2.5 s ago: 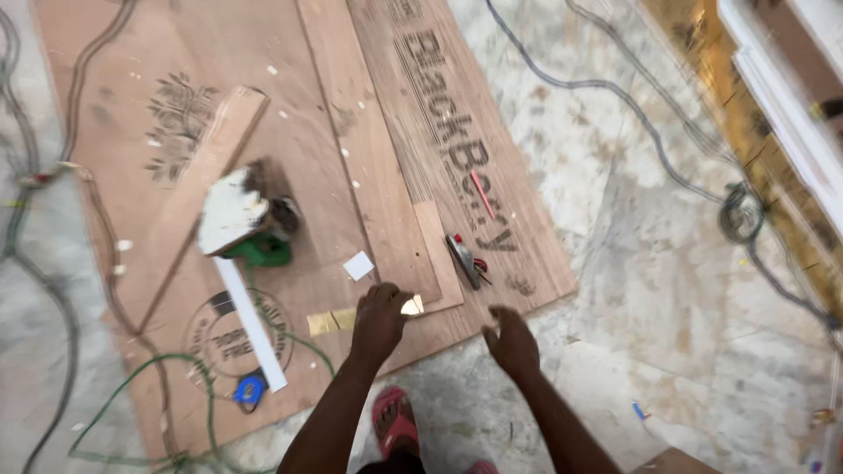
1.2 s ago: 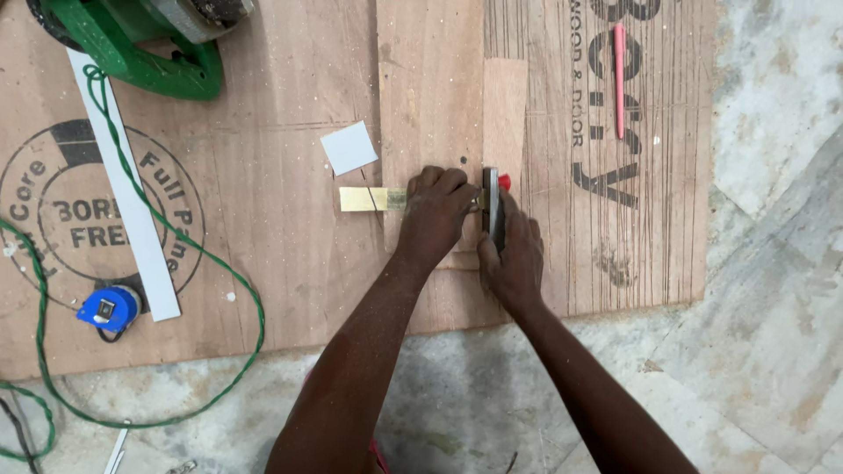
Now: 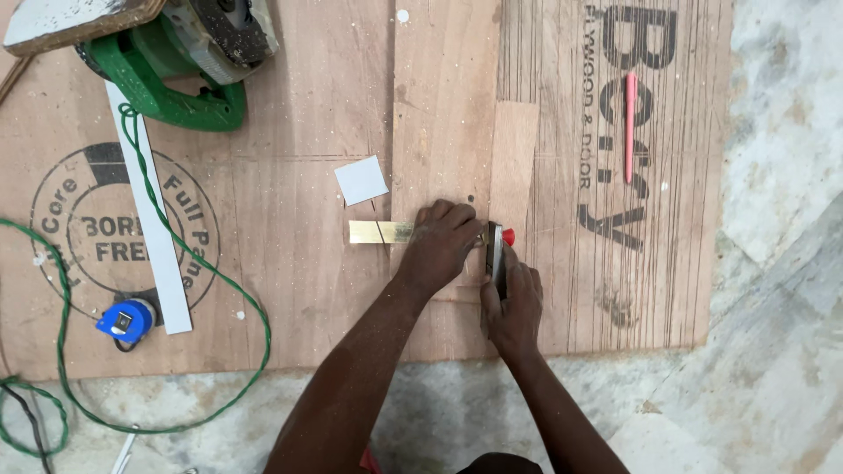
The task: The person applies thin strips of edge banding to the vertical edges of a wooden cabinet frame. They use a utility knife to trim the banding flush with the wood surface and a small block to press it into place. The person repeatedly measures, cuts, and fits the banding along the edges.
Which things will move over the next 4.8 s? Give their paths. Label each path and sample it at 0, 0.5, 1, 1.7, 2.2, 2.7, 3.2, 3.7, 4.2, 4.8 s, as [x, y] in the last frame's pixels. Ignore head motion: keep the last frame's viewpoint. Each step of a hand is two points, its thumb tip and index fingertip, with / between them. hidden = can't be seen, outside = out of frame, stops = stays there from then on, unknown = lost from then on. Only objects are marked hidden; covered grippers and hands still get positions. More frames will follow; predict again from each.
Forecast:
small hand plane with red knob: [497, 266] [497, 259] [499, 234] [498, 232] [495, 262] [498, 237] [495, 266] [499, 236] [497, 260] [499, 241]
right hand: [487, 274]/[509, 238] [488, 269]/[509, 231] [492, 254]/[511, 217] [490, 251]/[509, 218] [487, 278]/[507, 238] [492, 258]/[512, 223] [488, 277]/[508, 239] [493, 252]/[514, 215] [487, 277]/[506, 238] [492, 256]/[513, 216]

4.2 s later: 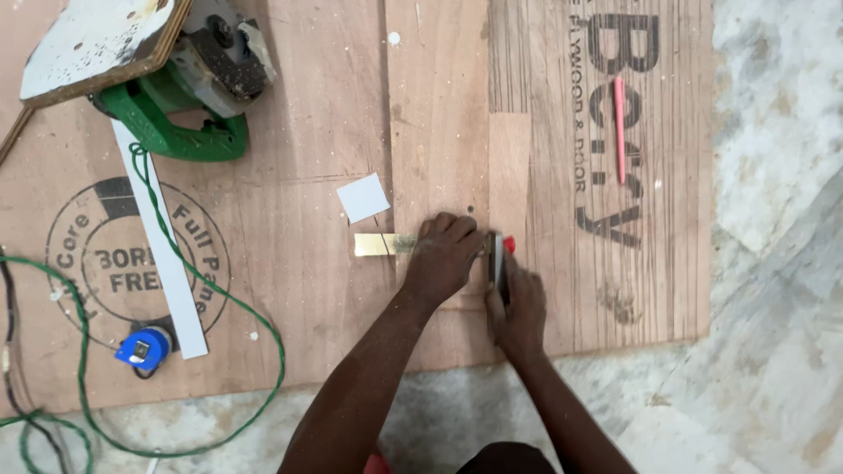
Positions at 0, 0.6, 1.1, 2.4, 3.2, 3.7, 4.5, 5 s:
gold edge banding strip: [412, 244] [413, 247] [414, 247] [415, 248] [418, 246] [408, 261] hidden hidden
small hand plane with red knob: [498, 274] [500, 255] [498, 274] [500, 269] [507, 205] [530, 296] [536, 291] [536, 291]
right hand: [489, 289]/[506, 251] [493, 269]/[512, 230] [491, 283]/[510, 247] [491, 285]/[511, 246] [503, 219]/[523, 181] [532, 301]/[559, 269] unknown

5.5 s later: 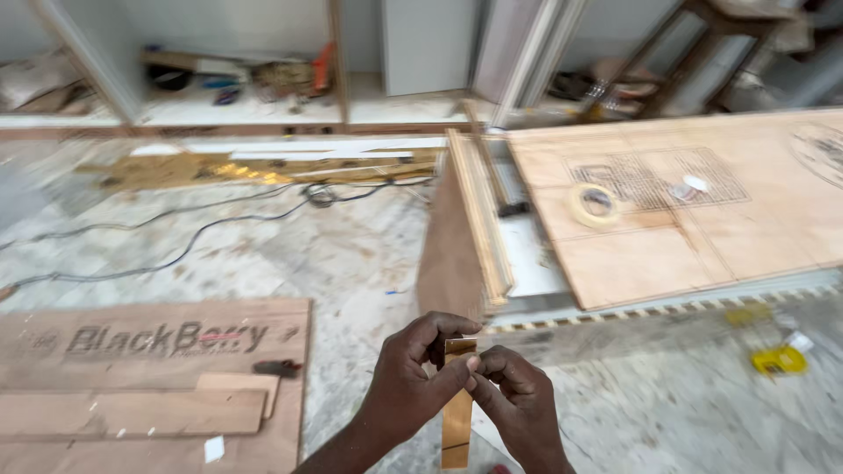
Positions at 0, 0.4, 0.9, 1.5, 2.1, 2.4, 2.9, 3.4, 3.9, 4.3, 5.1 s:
gold edge banding strip: [457, 404] outside outside outside outside outside outside outside outside outside outside
left hand: [471, 363]/[472, 335] [784, 410]/[746, 421] outside outside outside outside outside outside outside outside outside
right hand: [467, 376]/[470, 378] [735, 450]/[735, 452] outside outside outside outside outside outside outside outside outside

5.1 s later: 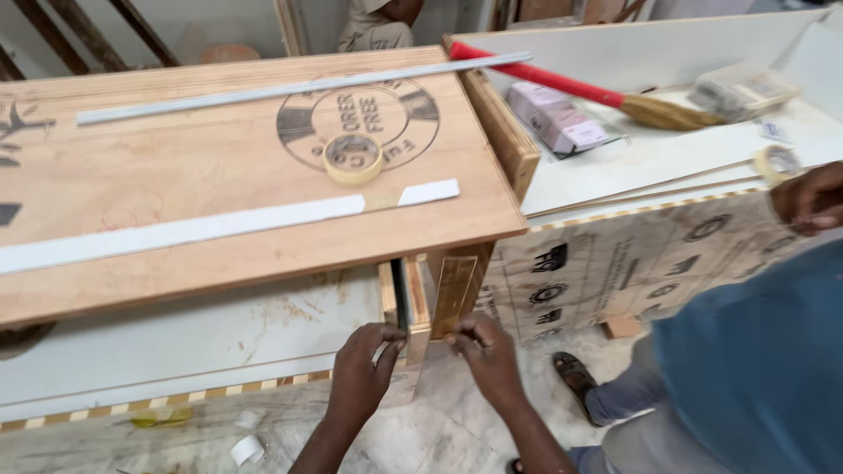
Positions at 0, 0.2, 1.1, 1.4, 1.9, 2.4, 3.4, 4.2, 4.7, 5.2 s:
gold edge banding strip: [454, 298] [470, 284] [425, 320] [425, 329] [426, 331] [425, 334] [423, 342] [432, 311] [442, 308] [446, 303]
left hand: [400, 344]/[397, 338] [403, 350]/[403, 341] [414, 359]/[403, 356] [417, 359]/[404, 358] [416, 358]/[404, 355] [417, 356]/[404, 353] [415, 356]/[403, 358] [411, 363]/[405, 345] [407, 367]/[407, 356] [408, 363]/[412, 351]
right hand: [450, 338]/[455, 337] [455, 336]/[460, 332] [426, 349]/[436, 347] [425, 351]/[436, 348] [425, 350]/[438, 347] [421, 354]/[436, 351] [425, 353]/[438, 354] [426, 354]/[440, 327] [430, 351]/[448, 323] [431, 347]/[450, 321]

